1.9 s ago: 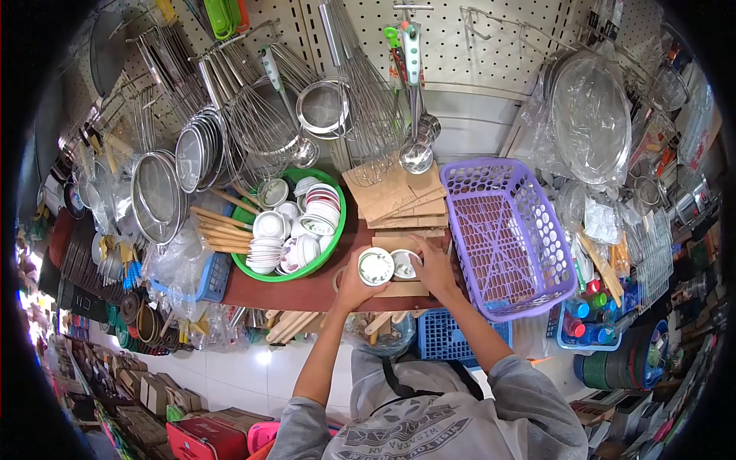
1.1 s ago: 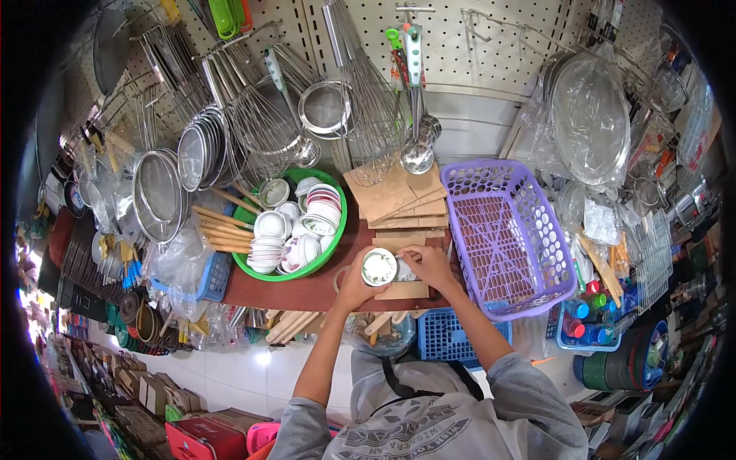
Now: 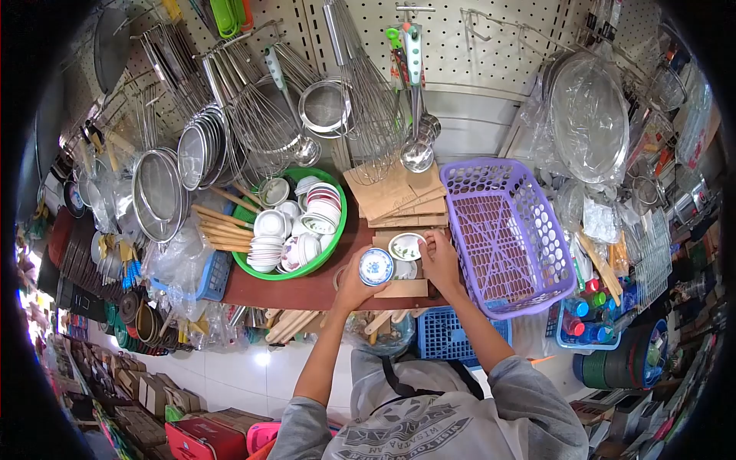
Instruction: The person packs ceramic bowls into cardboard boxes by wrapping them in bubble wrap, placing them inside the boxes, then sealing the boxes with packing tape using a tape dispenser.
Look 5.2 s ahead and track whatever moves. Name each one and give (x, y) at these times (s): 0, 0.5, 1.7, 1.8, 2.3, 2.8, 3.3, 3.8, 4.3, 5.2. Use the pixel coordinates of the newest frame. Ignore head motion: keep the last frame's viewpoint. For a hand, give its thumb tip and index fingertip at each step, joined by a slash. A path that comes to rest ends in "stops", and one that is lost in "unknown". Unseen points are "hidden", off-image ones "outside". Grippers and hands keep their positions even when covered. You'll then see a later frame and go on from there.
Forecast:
small white bowl with green leaf pattern: (406, 246) (402, 268) (402, 273) (402, 273) hidden hidden hidden hidden hidden hidden
small white bowl with blue pattern: (376, 266) (376, 266) (386, 259) (392, 254) (400, 266) (400, 267) (400, 267) (400, 267) (400, 267) hidden
left hand: (389, 284)/(370, 247) (388, 283)/(369, 247) (388, 284)/(374, 243) (387, 284)/(375, 245) (387, 286)/(379, 250) (387, 286)/(378, 252) (388, 286)/(378, 252) (385, 281)/(357, 246) (391, 295)/(375, 255) (382, 268)/(372, 265)
right hand: (421, 242)/(425, 238) (407, 260)/(412, 257) (397, 251)/(402, 247) (404, 248)/(410, 245) (409, 259)/(413, 255) (420, 256)/(418, 249) (434, 259)/(436, 235) (409, 267)/(420, 244) (413, 262)/(422, 241) (415, 269)/(425, 259)

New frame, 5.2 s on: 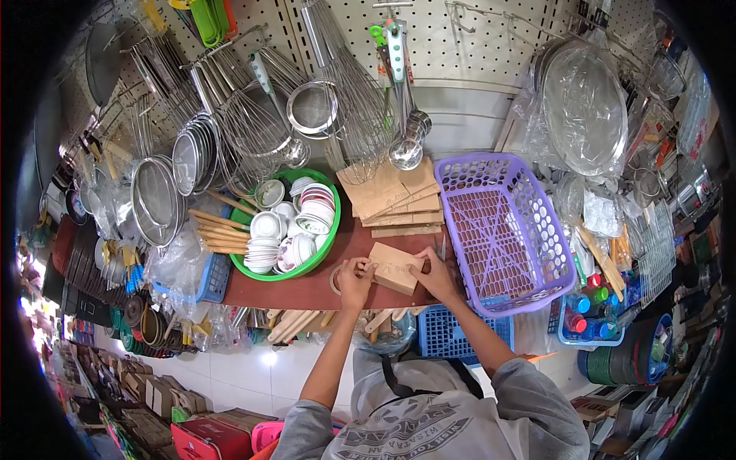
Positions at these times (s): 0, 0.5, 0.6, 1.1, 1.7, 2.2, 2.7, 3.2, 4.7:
roll of clear tape: (342, 278) (342, 278) (342, 278) (342, 278) (347, 280) (351, 282) (340, 297) (336, 259) (333, 257)
left hand: (377, 267)/(367, 264) (395, 259)/(378, 238) (394, 257)/(377, 235) (394, 256)/(378, 233) (333, 286)/(338, 280) (332, 302)/(331, 285) (330, 299)/(331, 291) (321, 259)/(315, 237) (302, 246)/(317, 229)
right hand: (409, 267)/(420, 257) (398, 274)/(415, 264) (396, 270)/(413, 262) (396, 269)/(413, 258) (356, 292)/(357, 285) (346, 300)/(346, 290) (341, 296)/(343, 295) (332, 270)/(323, 270) (319, 267)/(320, 274)

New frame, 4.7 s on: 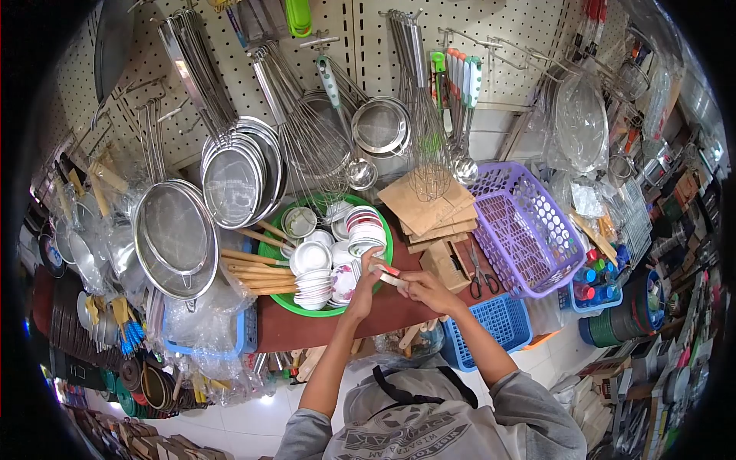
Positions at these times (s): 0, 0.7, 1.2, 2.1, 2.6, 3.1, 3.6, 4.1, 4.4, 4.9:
left hand: (379, 269)/(382, 251) (395, 279)/(391, 253) (392, 276)/(390, 254) (397, 278)/(392, 254) (394, 274)/(399, 261) (392, 274)/(395, 262) (396, 276)/(396, 261) (392, 275)/(396, 263) (384, 273)/(394, 261) (384, 270)/(394, 261)
right hand: (405, 287)/(403, 293) (404, 292)/(407, 298) (408, 292)/(409, 301) (413, 292)/(413, 299) (415, 291)/(412, 297) (411, 293)/(410, 301) (410, 294)/(412, 306) (409, 297)/(410, 306) stops

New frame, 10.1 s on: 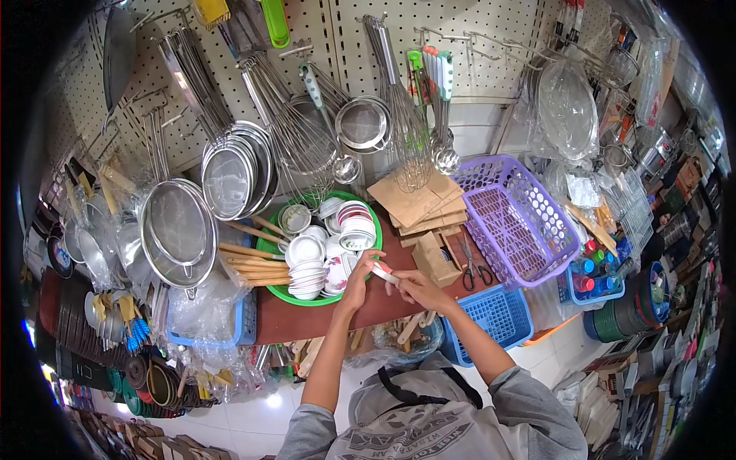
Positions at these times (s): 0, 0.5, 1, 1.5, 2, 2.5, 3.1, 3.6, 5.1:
left hand: (370, 262)/(383, 256) (367, 260)/(381, 256) (373, 262)/(380, 264) (374, 264)/(382, 272) (374, 268)/(392, 262) (369, 259)/(379, 259) (368, 257)/(375, 261) (369, 260)/(376, 263) (381, 257)/(385, 268)
right hand: (397, 283)/(391, 291) (393, 283)/(390, 293) (393, 283)/(390, 296) (378, 289)/(383, 272) (390, 279)/(391, 283) (386, 278)/(380, 284) (388, 280)/(386, 288) (386, 281)/(389, 290) (413, 279)/(413, 275)

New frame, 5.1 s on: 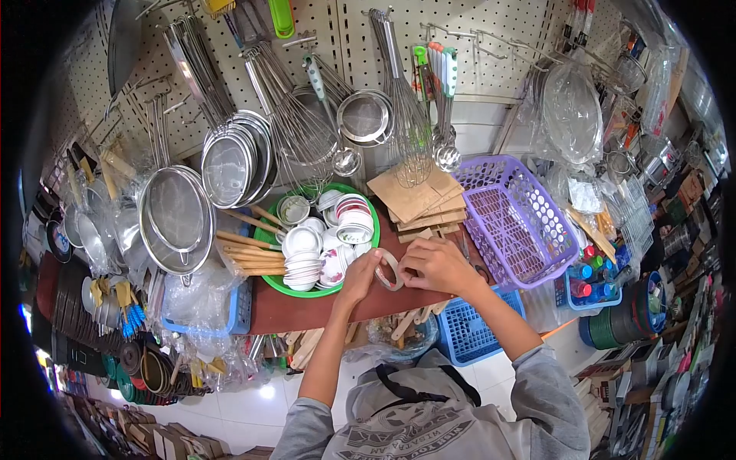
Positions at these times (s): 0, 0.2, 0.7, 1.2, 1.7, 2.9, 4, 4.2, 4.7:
roll of clear tape: (389, 269) (400, 266) (431, 249) (426, 255) (425, 261) (415, 258) stops
left hand: (377, 251)/(381, 262) (389, 253)/(392, 260) (418, 250)/(418, 238) (434, 275)/(423, 245) (431, 276)/(422, 272) (436, 272)/(417, 246) (436, 271)/(426, 244) stops
right hand: (408, 275)/(408, 270) (425, 264)/(425, 257) (451, 246)/(452, 242) (442, 253)/(440, 251) (440, 259)/(437, 261) (435, 259)/(433, 259) (436, 260)/(438, 260) stops

